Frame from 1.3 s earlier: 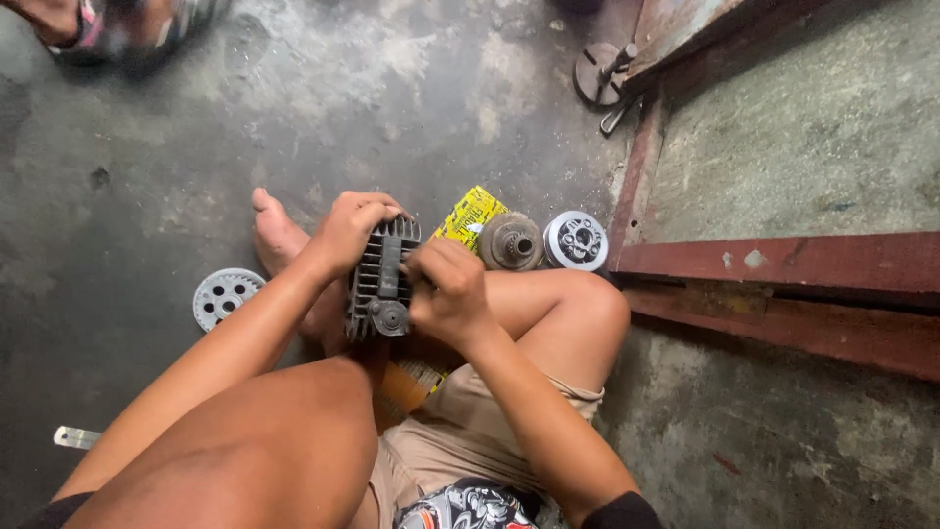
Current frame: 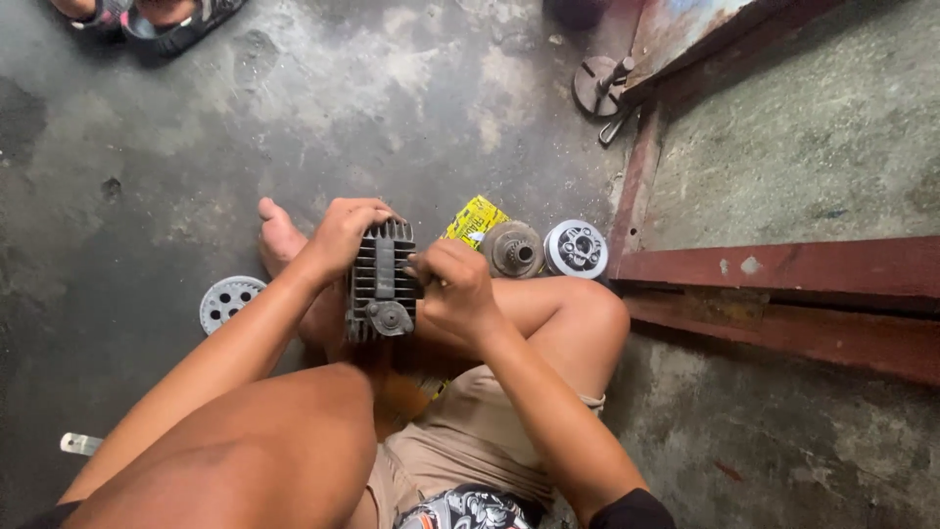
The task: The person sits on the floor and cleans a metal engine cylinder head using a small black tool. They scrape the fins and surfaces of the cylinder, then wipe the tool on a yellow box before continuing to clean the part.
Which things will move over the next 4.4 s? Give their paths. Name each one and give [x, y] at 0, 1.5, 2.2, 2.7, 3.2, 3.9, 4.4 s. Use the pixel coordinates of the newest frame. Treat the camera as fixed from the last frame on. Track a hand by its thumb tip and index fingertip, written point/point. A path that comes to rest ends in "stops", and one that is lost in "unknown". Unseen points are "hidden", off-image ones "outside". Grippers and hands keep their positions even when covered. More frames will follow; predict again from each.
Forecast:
small black scraping tool: [416, 272] [422, 272] [418, 266] [408, 268] [423, 272] [468, 266] [431, 264]
right hand: [426, 260]/[430, 287] [431, 260]/[436, 289] [412, 259]/[429, 289] [398, 263]/[419, 287] [437, 263]/[435, 286] [453, 266]/[453, 255] [430, 263]/[422, 259]

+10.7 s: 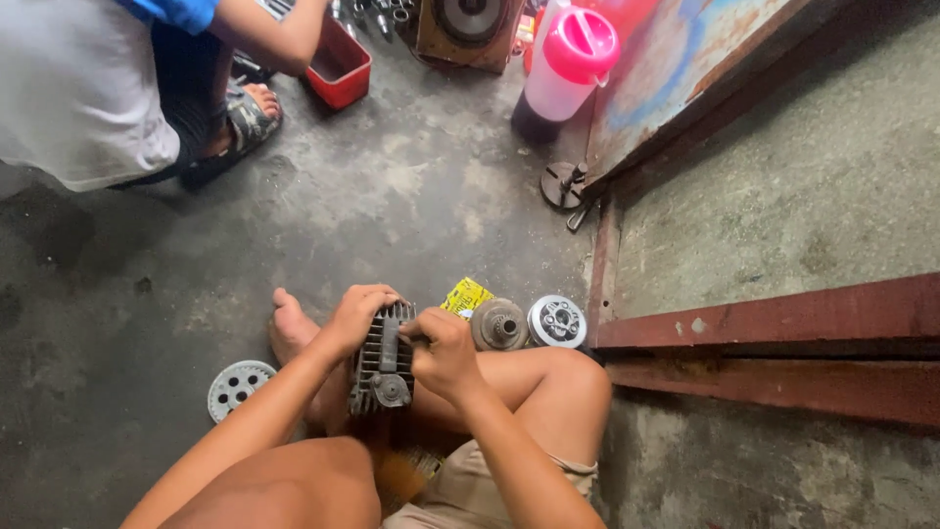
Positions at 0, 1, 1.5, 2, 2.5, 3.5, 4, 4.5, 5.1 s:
small black scraping tool: [416, 339] [446, 330] [459, 325] [453, 333] [451, 329] [430, 333] [419, 333] [414, 329] [410, 333]
right hand: [416, 329]/[405, 338] [469, 329]/[458, 337] [455, 325]/[453, 315] [460, 330]/[464, 306] [464, 326]/[454, 318] [423, 329]/[413, 323] [422, 328]/[407, 328] [418, 325]/[404, 325] [416, 321]/[398, 325]

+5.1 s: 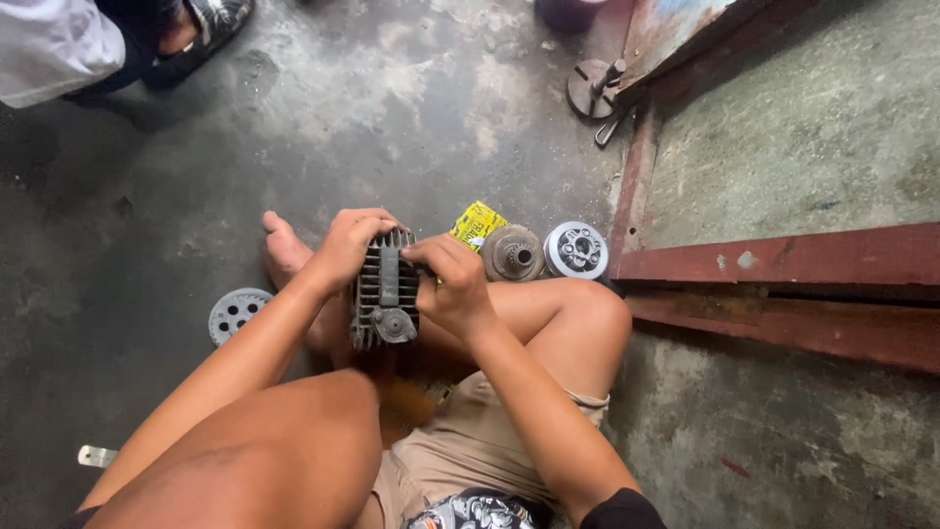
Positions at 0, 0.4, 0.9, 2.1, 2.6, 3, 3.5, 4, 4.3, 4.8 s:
right hand: [423, 253]/[403, 258] [417, 254]/[400, 257] [425, 258]/[411, 261] [443, 259]/[424, 259] [441, 255]/[423, 260] [436, 255]/[422, 261] [428, 256]/[416, 258] stops

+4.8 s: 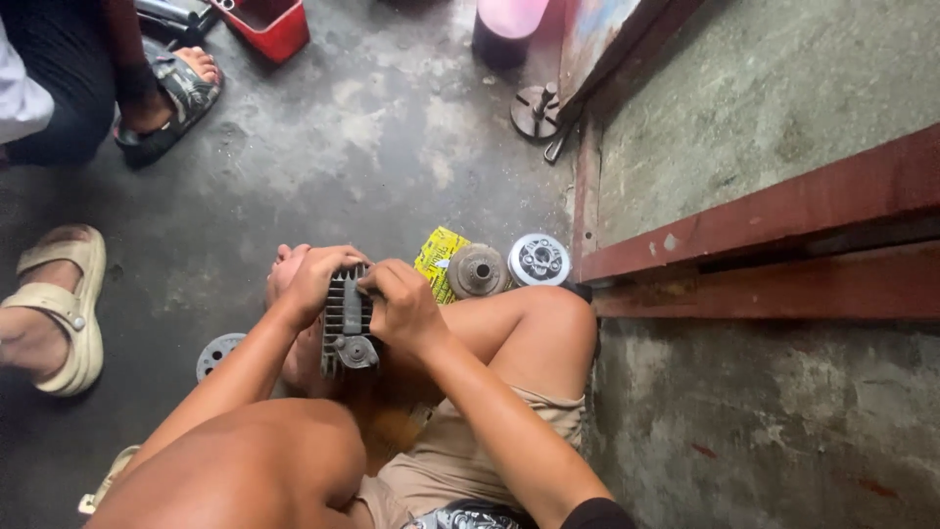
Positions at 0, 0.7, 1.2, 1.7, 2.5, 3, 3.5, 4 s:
small black scraping tool: [370, 289] [376, 289] [363, 291] [373, 289] [377, 292] [373, 295] [427, 275] [448, 276]
right hand: [377, 285]/[362, 289] [378, 285]/[370, 289] [366, 282]/[354, 288] [379, 285]/[364, 290] [372, 280]/[367, 293] [375, 281]/[370, 295] [421, 277]/[418, 271] [460, 269]/[451, 263]

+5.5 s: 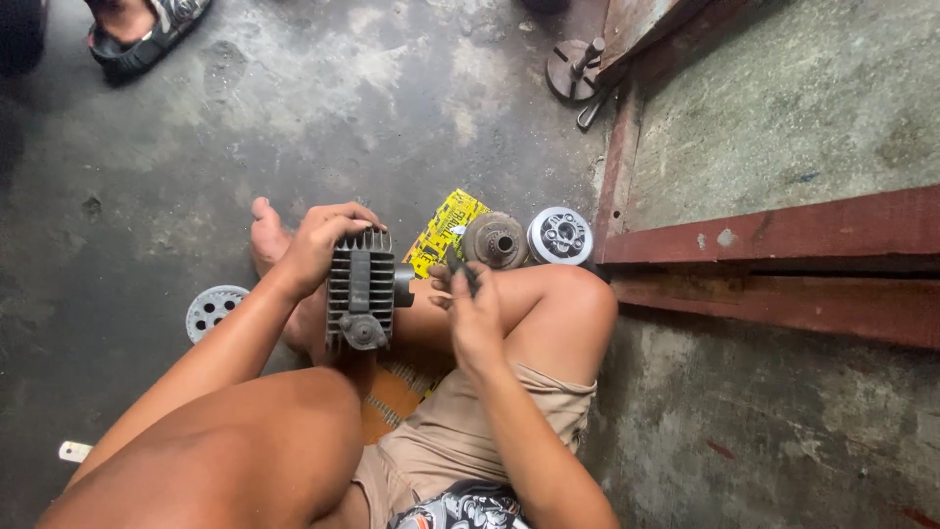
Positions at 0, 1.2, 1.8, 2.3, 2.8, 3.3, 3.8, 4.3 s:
finned metal engine cylinder: [361, 289] [362, 290] [379, 271] [404, 228] [405, 233] [404, 228] stops
small black scraping tool: [461, 272] [426, 263] [440, 239] [438, 174] [424, 171] [424, 168] [447, 173] [442, 196]
left hand: [359, 225]/[379, 235] [365, 228]/[374, 226] [369, 210]/[373, 212] [373, 174]/[376, 170] [367, 193]/[368, 194] [364, 190]/[365, 200] [368, 184]/[365, 198] [373, 180]/[365, 189]
right hand: [460, 271]/[460, 266] [424, 260]/[421, 259] [437, 235]/[439, 233] [446, 179]/[445, 182] [432, 175]/[433, 177] [425, 174]/[430, 175] [449, 177]/[453, 176] [444, 197]/[448, 196]

